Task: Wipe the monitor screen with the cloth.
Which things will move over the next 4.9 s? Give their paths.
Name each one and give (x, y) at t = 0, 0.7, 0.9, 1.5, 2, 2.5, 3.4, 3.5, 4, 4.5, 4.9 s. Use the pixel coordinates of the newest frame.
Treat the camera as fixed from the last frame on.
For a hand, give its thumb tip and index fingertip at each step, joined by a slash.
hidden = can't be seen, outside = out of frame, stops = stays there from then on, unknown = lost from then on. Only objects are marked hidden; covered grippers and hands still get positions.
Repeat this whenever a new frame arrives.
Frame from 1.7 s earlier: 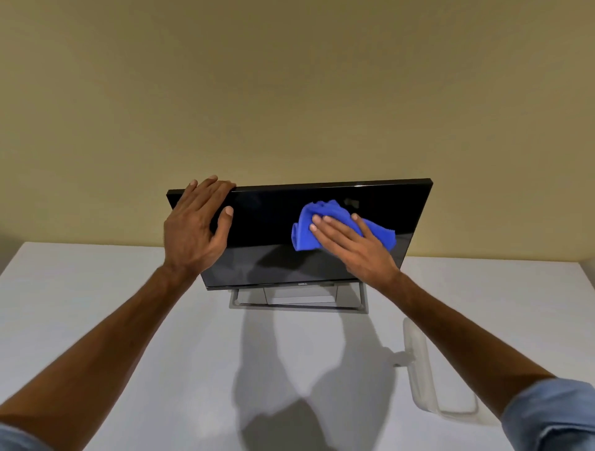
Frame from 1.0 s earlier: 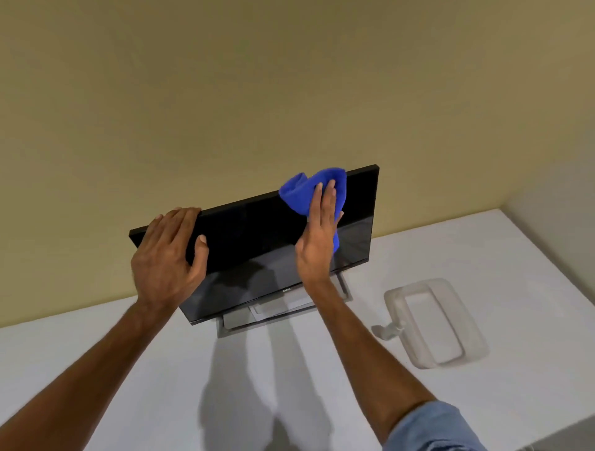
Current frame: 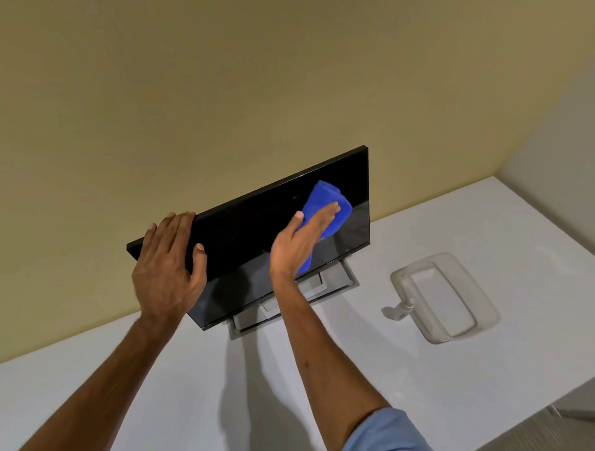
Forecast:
blue cloth: (323, 214) (332, 252) (335, 233) (341, 221) (351, 182) (348, 242) (355, 177) (356, 191) (358, 241) (346, 250) (311, 269)
right hand: (300, 214)/(333, 206) (325, 252)/(346, 244) (326, 233)/(347, 220) (326, 229)/(350, 210) (334, 193)/(359, 172) (336, 236)/(338, 233) (344, 194)/(363, 170) (345, 206)/(363, 186) (355, 243)/(367, 236) (341, 249)/(346, 240) (300, 276)/(320, 261)

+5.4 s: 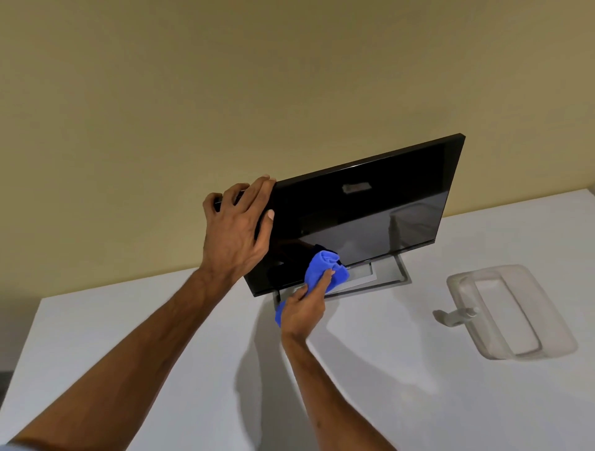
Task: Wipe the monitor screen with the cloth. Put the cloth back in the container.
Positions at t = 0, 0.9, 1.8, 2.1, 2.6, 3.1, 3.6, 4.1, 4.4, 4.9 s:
blue cloth: (318, 277) (248, 347) (559, 309) (553, 292) (530, 298) (525, 298) (515, 308) (513, 307) (518, 304) (532, 312)
left hand: (264, 209)/(263, 177) (266, 215)/(261, 180) (486, 240)/(477, 204) (527, 266)/(504, 258) (497, 291)/(485, 270) (503, 295)/(499, 279) (487, 313)/(487, 279) (491, 325)/(489, 292) (503, 323)/(496, 290) (455, 338)/(437, 308)
right hand: (308, 286)/(331, 268) (254, 335)/(253, 316) (553, 299)/(551, 274) (549, 301)/(544, 271) (514, 317)/(516, 291) (515, 317)/(508, 306) (517, 345)/(506, 336) (514, 345)/(507, 349) (531, 347)/(517, 349) (492, 329)/(487, 302)

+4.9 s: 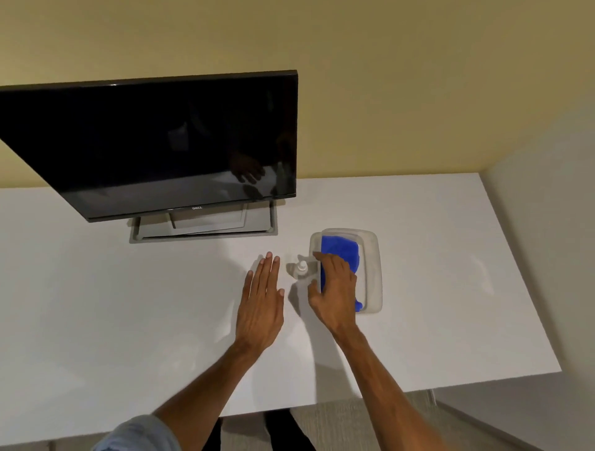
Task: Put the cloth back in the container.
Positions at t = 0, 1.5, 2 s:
small clear spray bottle: (301, 270) (367, 280) (373, 280)
right hand: (313, 283)/(317, 258) (366, 282)/(373, 275) (370, 276)/(382, 267)

